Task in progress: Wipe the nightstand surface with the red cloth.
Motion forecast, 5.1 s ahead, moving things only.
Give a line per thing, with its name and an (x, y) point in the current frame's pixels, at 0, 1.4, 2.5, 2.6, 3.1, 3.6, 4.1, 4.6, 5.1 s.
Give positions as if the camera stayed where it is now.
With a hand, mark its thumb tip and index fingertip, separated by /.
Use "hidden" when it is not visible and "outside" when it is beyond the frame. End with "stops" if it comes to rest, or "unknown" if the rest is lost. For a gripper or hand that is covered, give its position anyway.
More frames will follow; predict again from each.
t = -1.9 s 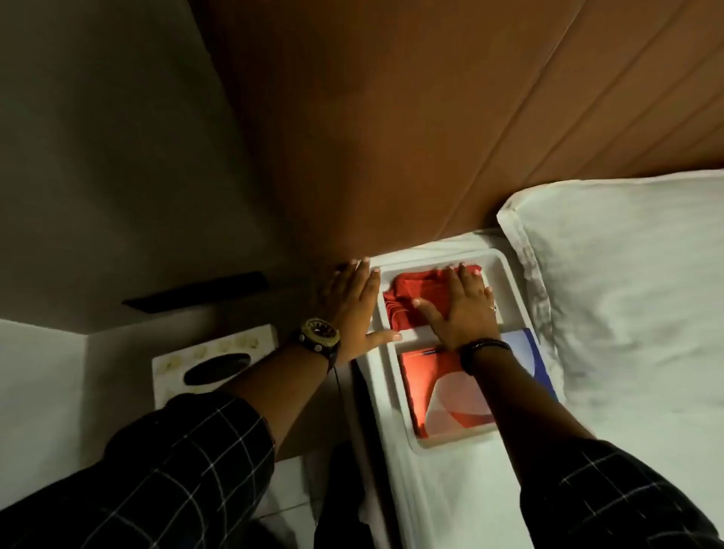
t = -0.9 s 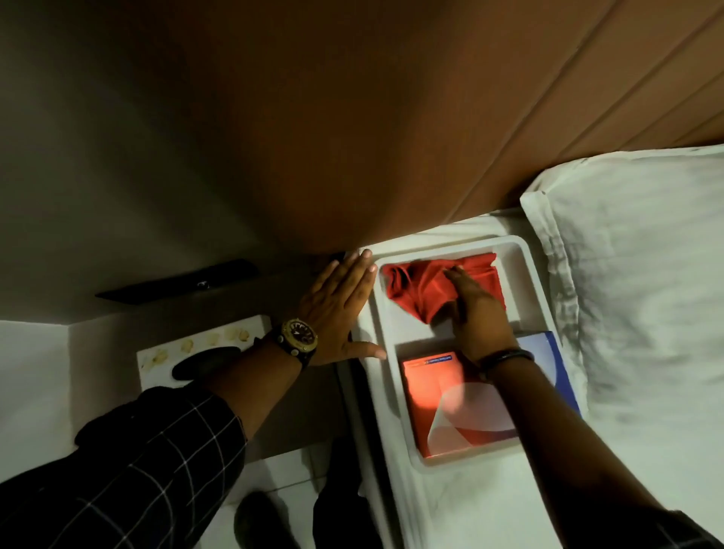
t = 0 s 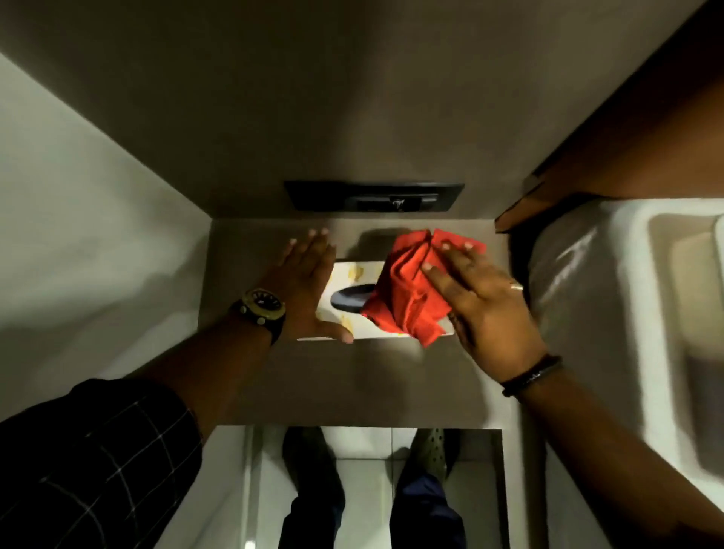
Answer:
red cloth: (416, 283) (397, 295) (413, 298) (405, 299) (420, 309) (394, 302) (418, 300) (407, 312) (408, 293)
left hand: (353, 334)/(332, 238) (344, 342)/(334, 252) stops
right hand: (444, 298)/(430, 264) (375, 302)/(386, 267) (401, 276)/(428, 249) (386, 272)/(411, 244) (404, 305)/(430, 275) (367, 294)/(387, 261) (407, 274)/(443, 253) (384, 322)/(399, 290) (383, 259)/(405, 231)

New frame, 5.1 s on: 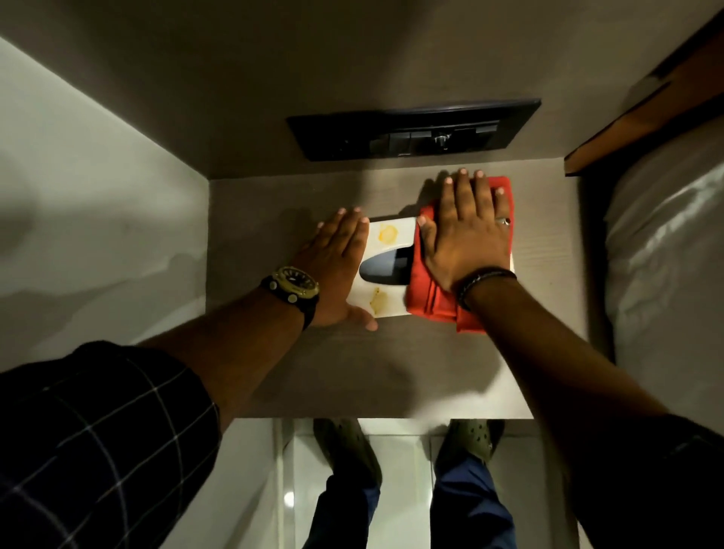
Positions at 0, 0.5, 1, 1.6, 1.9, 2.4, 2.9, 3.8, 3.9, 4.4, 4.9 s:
red cloth: (458, 258) (453, 281) (485, 276) (479, 270) (445, 273) (455, 263) (388, 277) (322, 271) (323, 272) (337, 254) (334, 270)
left hand: (377, 326)/(363, 211) (377, 330)/(371, 216) (375, 329)/(369, 216) (376, 330)/(370, 215) (375, 331)/(370, 216) (495, 348)/(471, 246) (417, 319)/(396, 249) (382, 275)/(342, 203) (385, 274)/(338, 202) (423, 322)/(399, 217) (395, 259)/(331, 196)
right hand: (425, 214)/(452, 177) (420, 222)/(426, 203) (460, 251)/(497, 212) (448, 265)/(480, 226) (409, 272)/(441, 229) (503, 248)/(530, 212) (508, 250)/(545, 217) (438, 249)/(480, 198) (436, 248)/(478, 197) (451, 242)/(479, 197) (449, 243)/(483, 199)

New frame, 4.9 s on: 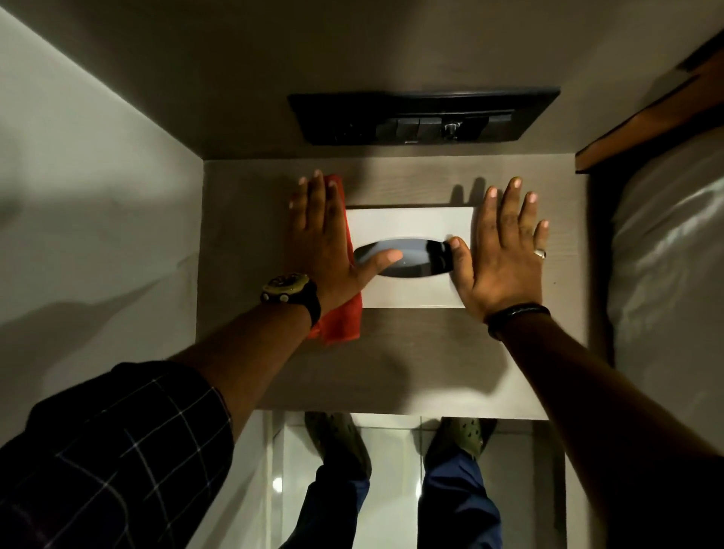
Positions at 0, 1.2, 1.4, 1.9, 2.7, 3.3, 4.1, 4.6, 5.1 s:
red cloth: (334, 260) (340, 237) (356, 235) (325, 254) (359, 232) (380, 239) (341, 223) (340, 238) (348, 248)
white tissue box lid with oval slot: (404, 257) (404, 254) (405, 255) (402, 257) (418, 246) (404, 240) (412, 242) (409, 257) (415, 255)
left hand: (398, 250)/(333, 182) (359, 182)/(348, 202) (382, 234)/(378, 191) (342, 258)/(319, 215) (398, 278)/(401, 233) (416, 298)/(425, 254) (349, 210)/(338, 162) (364, 287)/(360, 240) (384, 260)/(373, 207)
right hand: (455, 237)/(493, 191) (454, 241)/(496, 201) (455, 242)/(496, 200) (452, 241)/(494, 199) (461, 237)/(504, 197) (462, 235)/(503, 197) (472, 233)/(514, 197) (466, 238)/(502, 198) (468, 237)/(505, 199)

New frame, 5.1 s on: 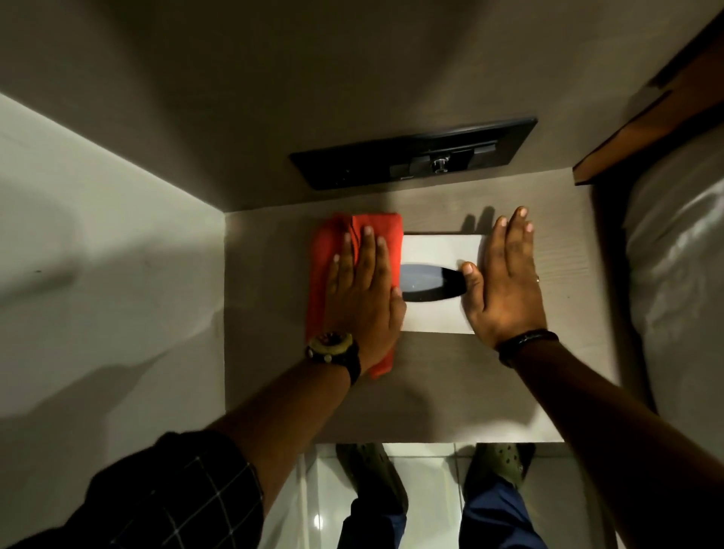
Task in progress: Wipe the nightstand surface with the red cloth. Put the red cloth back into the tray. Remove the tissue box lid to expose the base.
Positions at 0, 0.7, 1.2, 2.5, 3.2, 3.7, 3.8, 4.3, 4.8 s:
red cloth: (356, 283) (373, 291) (414, 329) outside outside stops
left hand: (391, 291)/(376, 242) (344, 298)/(323, 301) (366, 297)/(378, 301) outside outside (332, 292)/(333, 303) (324, 285)/(332, 296) (325, 277)/(330, 280) (318, 281)/(326, 286)
right hand: (469, 262)/(503, 221) (406, 291)/(418, 289) (454, 286)/(454, 292) outside outside (539, 278)/(536, 289) (519, 274)/(515, 297) (507, 271)/(496, 289) (505, 266)/(504, 284)

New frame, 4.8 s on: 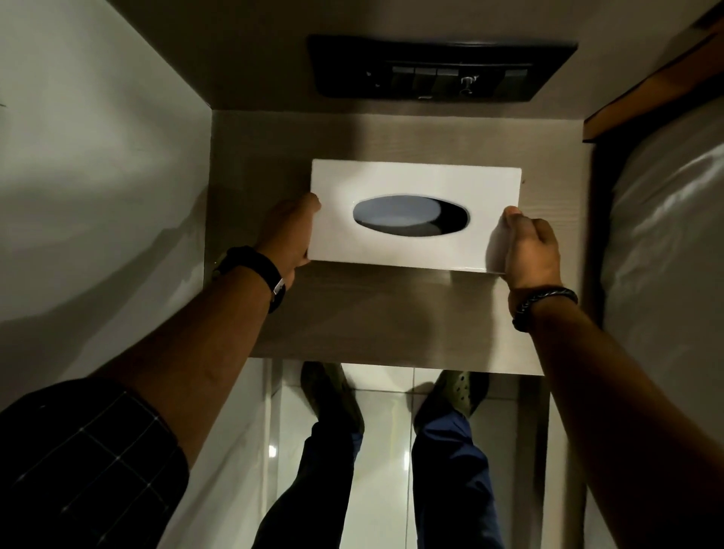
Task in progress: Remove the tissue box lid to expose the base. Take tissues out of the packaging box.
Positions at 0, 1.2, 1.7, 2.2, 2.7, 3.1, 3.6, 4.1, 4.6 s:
white tissue box lid with oval slot: (412, 215) (408, 278) (404, 286) (405, 287) (408, 289) (403, 290) (410, 293) stops
left hand: (318, 198)/(326, 205) (318, 262)/(328, 276) (315, 180)/(321, 202) (320, 209)/(323, 226) (328, 263)/(334, 260) (344, 261)/(325, 251) outside outside outside
right hand: (509, 207)/(504, 225) (504, 277)/(490, 291) (500, 204)/(493, 223) (497, 226)/(518, 229) (482, 263)/(519, 247) (549, 254)/(586, 244) outside outside outside

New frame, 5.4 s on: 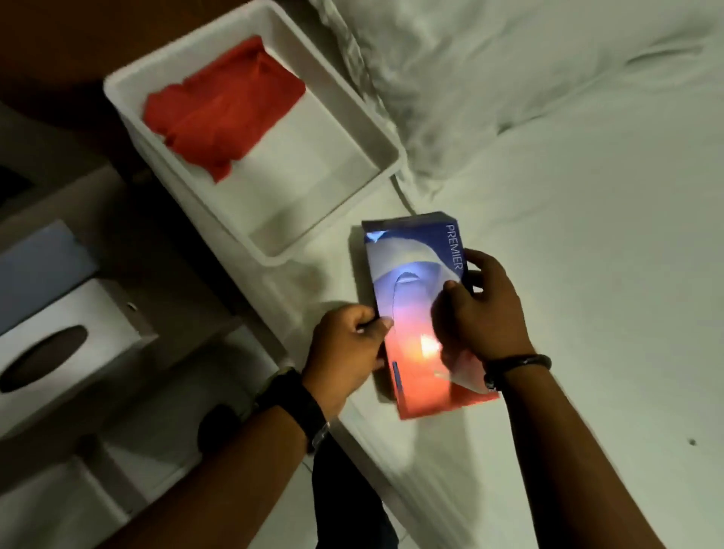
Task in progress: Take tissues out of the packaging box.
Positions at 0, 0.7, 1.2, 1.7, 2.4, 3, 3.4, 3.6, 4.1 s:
red and blue Premier tissue carton: (428, 317) (451, 316) (455, 321) (454, 346) (449, 335) (443, 295) (448, 337) (432, 332) (460, 256)
left hand: (387, 321)/(381, 342) (397, 254)/(382, 237) (378, 266)/(376, 259) (379, 270)/(390, 277) (367, 250)/(373, 264) (403, 252)/(392, 259) (395, 325)/(408, 268) (368, 328)/(403, 268) (424, 330)/(369, 189)
right hand: (451, 283)/(456, 250) (436, 221)/(448, 239) (447, 229)/(443, 235) (443, 242)/(442, 255) (469, 254)/(458, 241) (448, 287)/(494, 285) (448, 315)/(502, 292) (464, 278)/(480, 266) (550, 245)/(562, 232)

